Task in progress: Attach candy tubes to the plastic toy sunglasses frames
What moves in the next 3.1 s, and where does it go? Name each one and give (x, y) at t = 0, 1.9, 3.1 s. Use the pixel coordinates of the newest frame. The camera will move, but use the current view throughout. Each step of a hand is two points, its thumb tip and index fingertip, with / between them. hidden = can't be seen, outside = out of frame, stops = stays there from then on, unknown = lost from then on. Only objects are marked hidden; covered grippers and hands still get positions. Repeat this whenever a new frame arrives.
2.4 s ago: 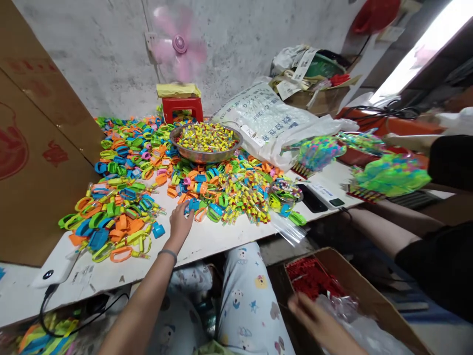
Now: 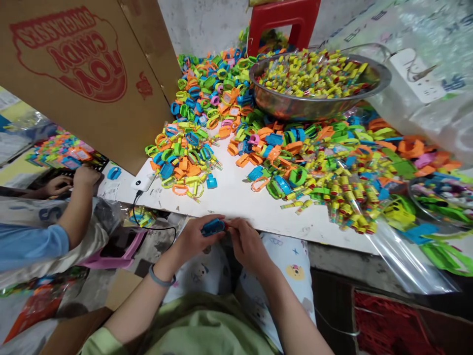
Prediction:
blue toy sunglasses frame: (213, 227) hidden (245, 207)
left hand: (224, 233)/(224, 218) (234, 222)/(238, 203) (245, 206)/(237, 196)

